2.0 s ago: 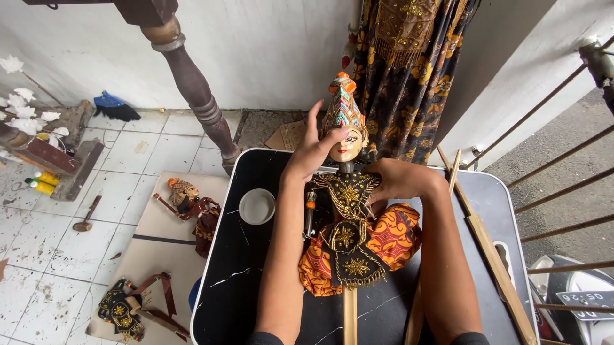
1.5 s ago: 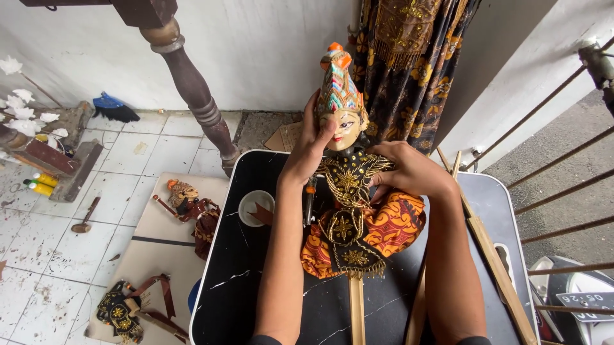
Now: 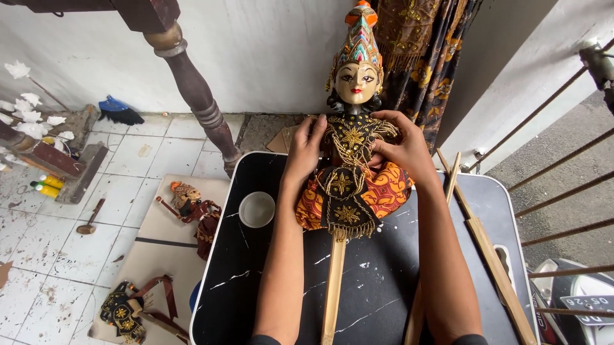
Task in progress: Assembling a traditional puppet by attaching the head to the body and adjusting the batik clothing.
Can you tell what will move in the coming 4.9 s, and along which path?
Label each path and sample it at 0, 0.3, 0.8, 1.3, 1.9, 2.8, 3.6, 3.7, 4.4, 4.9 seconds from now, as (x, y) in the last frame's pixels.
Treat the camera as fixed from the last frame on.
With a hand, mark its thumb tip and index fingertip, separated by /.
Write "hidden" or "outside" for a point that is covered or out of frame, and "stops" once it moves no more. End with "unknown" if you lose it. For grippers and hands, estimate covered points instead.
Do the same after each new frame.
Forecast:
crowned rod puppet in black and orange costume: (351, 153) (355, 154) (355, 153) (357, 156) (354, 152) (332, 147) (98, 188) (30, 202) outside (103, 222)
left hand: (320, 118)/(321, 117) (323, 121)/(327, 117) (325, 120)/(330, 118) (325, 124)/(330, 118) (319, 119)/(326, 111) (283, 122)/(289, 109) (11, 164)/(44, 144) outside outside (74, 222)/(84, 219)
right hand: (361, 149)/(370, 115) (373, 152)/(378, 121) (386, 146)/(378, 123) (397, 147)/(384, 116) (384, 146)/(382, 111) (337, 147)/(352, 102) (93, 171)/(90, 115) (43, 181)/(36, 124) outside (86, 212)/(98, 196)

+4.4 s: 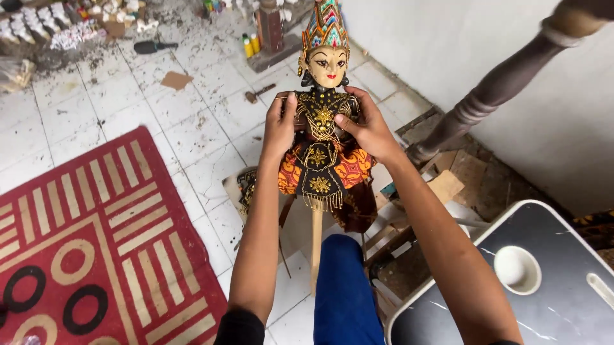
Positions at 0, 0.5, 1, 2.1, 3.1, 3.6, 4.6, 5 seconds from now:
crowned rod puppet in black and orange costume: (322, 132) (319, 135) (322, 163) (320, 178) (359, 217) stops
left hand: (295, 94)/(292, 94) (301, 115)/(305, 117) (307, 145)/(306, 148) (305, 164)/(300, 170) (371, 121)/(372, 129) (478, 137)/(473, 145) (611, 240)/(601, 253) outside
right hand: (334, 119)/(346, 89) (324, 121)/(334, 113) (322, 147)/(330, 140) (325, 171)/(328, 161) (396, 129)/(393, 126) (491, 154)/(488, 146) outside outside

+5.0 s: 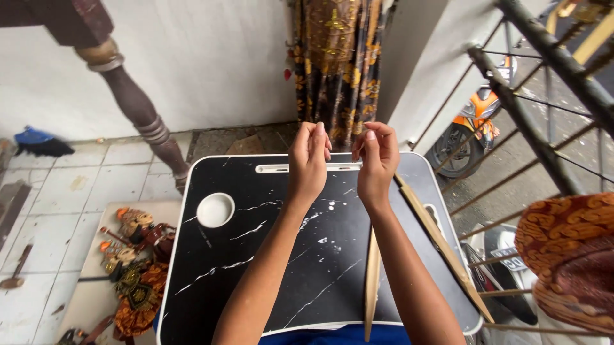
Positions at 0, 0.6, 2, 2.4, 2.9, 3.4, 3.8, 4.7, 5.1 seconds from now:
orange and red batik cloth: (564, 228) (564, 228) outside outside outside outside outside (335, 108) (290, 139)
left hand: (321, 127)/(328, 142) (582, 150)/(568, 163) outside outside outside outside outside (315, 118)/(297, 92) (271, 132)/(268, 113)
right hand: (372, 133)/(368, 125) outside outside outside outside outside outside (350, 109)/(353, 110) (320, 112)/(318, 103)

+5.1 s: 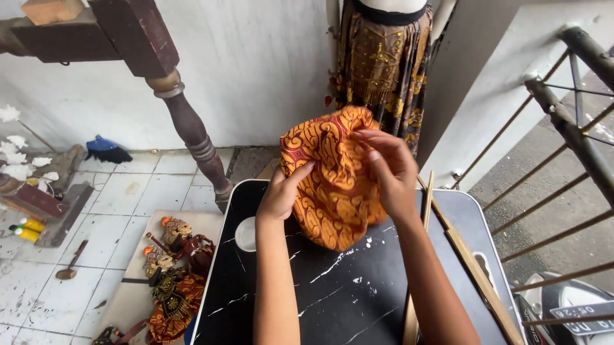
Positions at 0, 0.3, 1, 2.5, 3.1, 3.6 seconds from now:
orange and red batik cloth: (334, 174) (336, 190) (343, 171) (354, 179) (342, 177) (350, 187)
left hand: (315, 163)/(314, 144) (301, 152)/(300, 137) (309, 130)/(307, 127) (364, 197)/(354, 152) (323, 142)/(333, 138) (323, 145)/(306, 130)
right hand: (367, 150)/(366, 140) (369, 162)/(378, 136) (371, 183)/(365, 139) (385, 169)/(370, 156) (383, 179)/(374, 170) (394, 161)/(387, 136)

